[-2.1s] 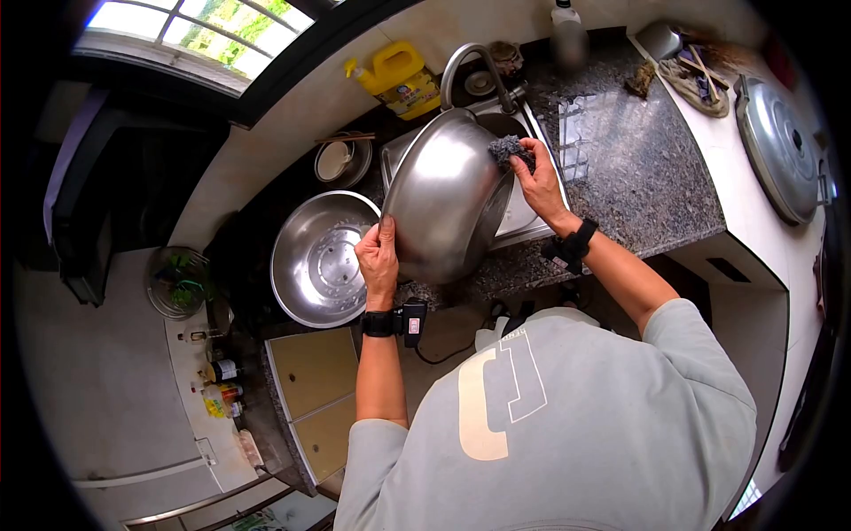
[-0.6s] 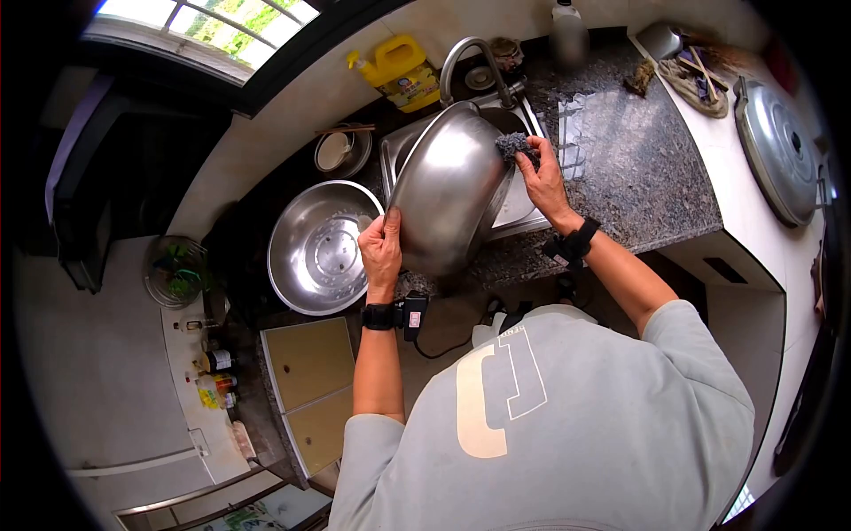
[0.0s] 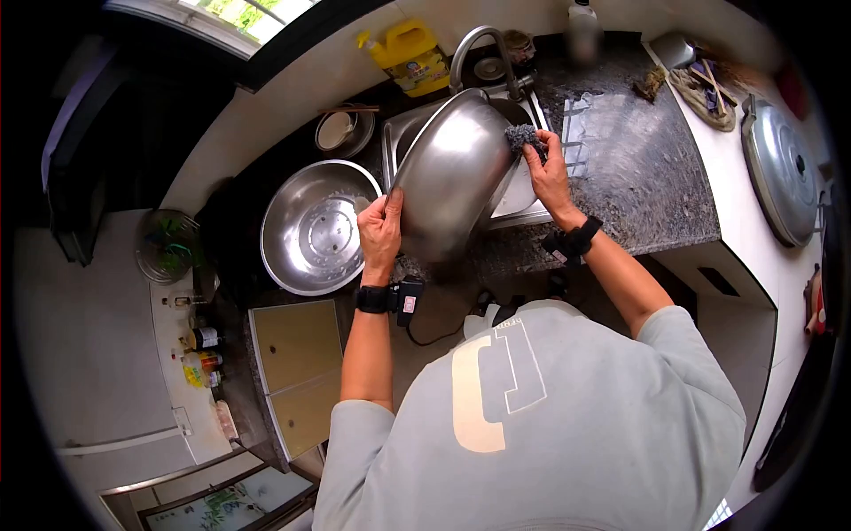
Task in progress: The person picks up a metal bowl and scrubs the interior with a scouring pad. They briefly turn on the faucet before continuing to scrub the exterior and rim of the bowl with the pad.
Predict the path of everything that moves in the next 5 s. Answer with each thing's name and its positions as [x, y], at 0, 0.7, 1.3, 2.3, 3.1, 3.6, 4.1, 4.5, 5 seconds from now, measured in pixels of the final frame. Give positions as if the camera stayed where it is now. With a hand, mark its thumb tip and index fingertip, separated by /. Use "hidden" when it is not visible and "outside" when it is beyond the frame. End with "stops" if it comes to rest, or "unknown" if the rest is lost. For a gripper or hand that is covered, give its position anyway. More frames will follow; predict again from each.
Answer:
steel wool scouring pad: [524, 138] [524, 137] [526, 137] [526, 138] [527, 137] [483, 161] [492, 119] [513, 107] [509, 115]
left hand: [398, 189]/[397, 218] [399, 192]/[394, 221] [401, 193]/[393, 222] [403, 194]/[397, 222] [406, 193]/[392, 224] [410, 185]/[398, 214] [417, 190]/[401, 218] [397, 200]/[395, 222] [407, 203]/[399, 224]
right hand: [524, 144]/[532, 136] [523, 145]/[533, 135] [525, 146]/[534, 137] [527, 147]/[535, 138] [528, 146]/[535, 137] [489, 169]/[491, 147] [501, 125]/[501, 108] [514, 112]/[515, 94] [507, 119]/[499, 105]

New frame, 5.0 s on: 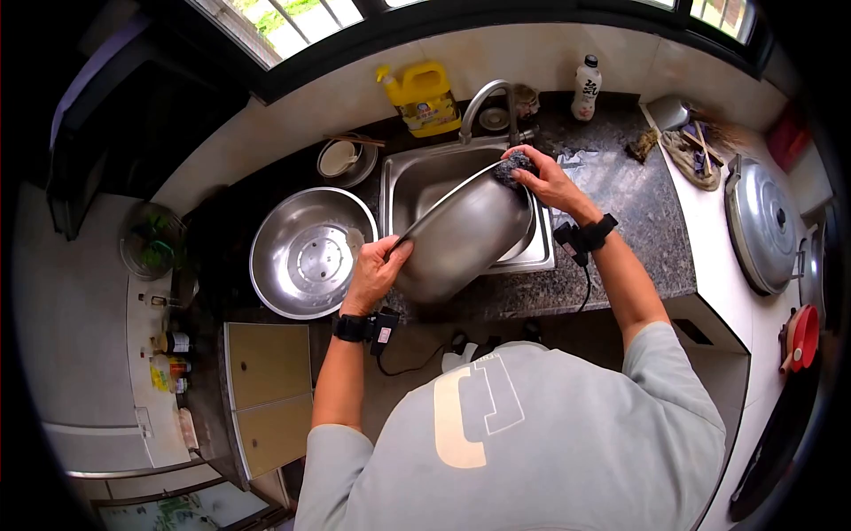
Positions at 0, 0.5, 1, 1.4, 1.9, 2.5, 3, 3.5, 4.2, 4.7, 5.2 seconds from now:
steel wool scouring pad: [512, 170] [500, 169] [497, 176] [516, 170] [512, 174] [491, 191] [476, 198] [487, 194] [490, 181] [499, 168] [511, 174]
left hand: [410, 242]/[398, 261] [435, 223]/[431, 233] [440, 223]/[432, 234] [438, 230]/[429, 242] [437, 231]/[420, 249] [434, 233]/[426, 243] [427, 227]/[415, 247] [430, 229]/[414, 249] [432, 228]/[411, 250] stops
right hand: [510, 173]/[504, 159] [500, 175]/[506, 154] [498, 185]/[505, 166] [514, 176]/[520, 160] [512, 179]/[520, 159] [490, 201]/[484, 179] [479, 208]/[483, 181] [491, 200]/[499, 184] [489, 185]/[501, 169] [500, 171]/[512, 158] [514, 183]/[524, 170]

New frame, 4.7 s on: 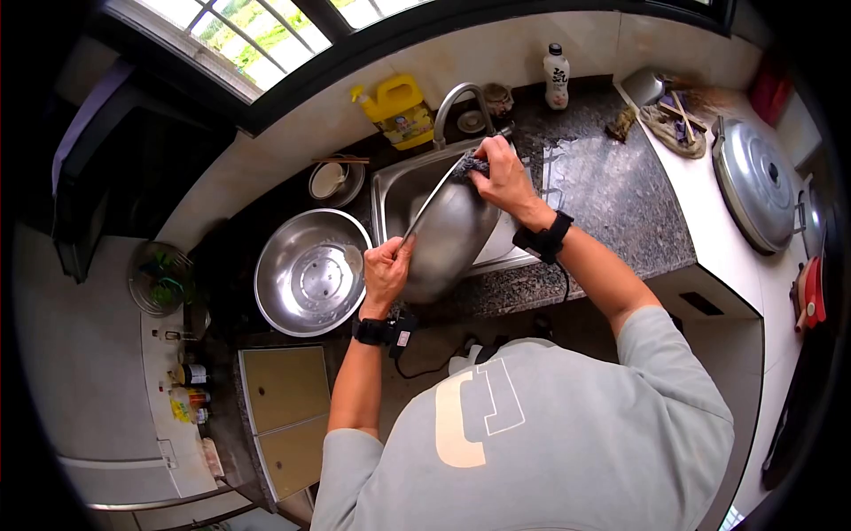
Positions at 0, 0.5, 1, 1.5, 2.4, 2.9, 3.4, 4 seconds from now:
large stainless steel bowl: [449, 228] [453, 234] [457, 233] [456, 231] [450, 231] [449, 229] [446, 227] [433, 220]
steel wool scouring pad: [471, 167] [484, 171] [485, 169] [478, 169] [467, 166] [472, 160] [480, 166] [463, 217]
left hand: [411, 236]/[396, 259] [417, 238]/[400, 261] [422, 237]/[403, 261] [418, 236]/[401, 259] [415, 234]/[398, 259] [411, 236]/[396, 261] [404, 232]/[393, 259] [391, 230]/[386, 258]
right hand: [473, 170]/[482, 155] [488, 180]/[495, 165] [488, 175]/[496, 161] [480, 172]/[487, 159] [469, 168]/[474, 154] [474, 162]/[481, 150] [480, 170]/[492, 157] [463, 222]/[474, 204]

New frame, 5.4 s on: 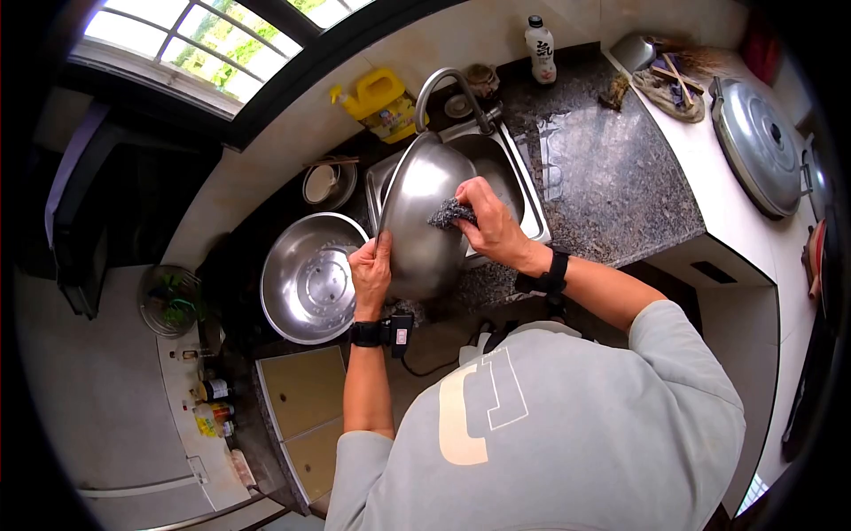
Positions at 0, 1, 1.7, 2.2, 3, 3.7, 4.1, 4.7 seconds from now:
large stainless steel bowl: [425, 216] [456, 231] [459, 229] [459, 232] [462, 233] [459, 235] [456, 226] [451, 222]
steel wool scouring pad: [452, 214] [476, 166] [455, 197] [455, 201] [453, 208] [453, 211] [474, 158] [478, 153]
left hand: [385, 232]/[385, 259] [403, 246]/[387, 270] [420, 230]/[424, 222] [426, 236]/[426, 229] [436, 245]/[433, 235] [438, 246]/[437, 237] [407, 227]/[398, 252] [406, 222]/[393, 251]
right hand: [458, 219]/[462, 199] [474, 179]/[466, 160] [462, 203]/[454, 185] [458, 208]/[455, 189] [459, 214]/[451, 196] [458, 217]/[450, 199] [472, 166]/[463, 147] [479, 159]/[478, 135]

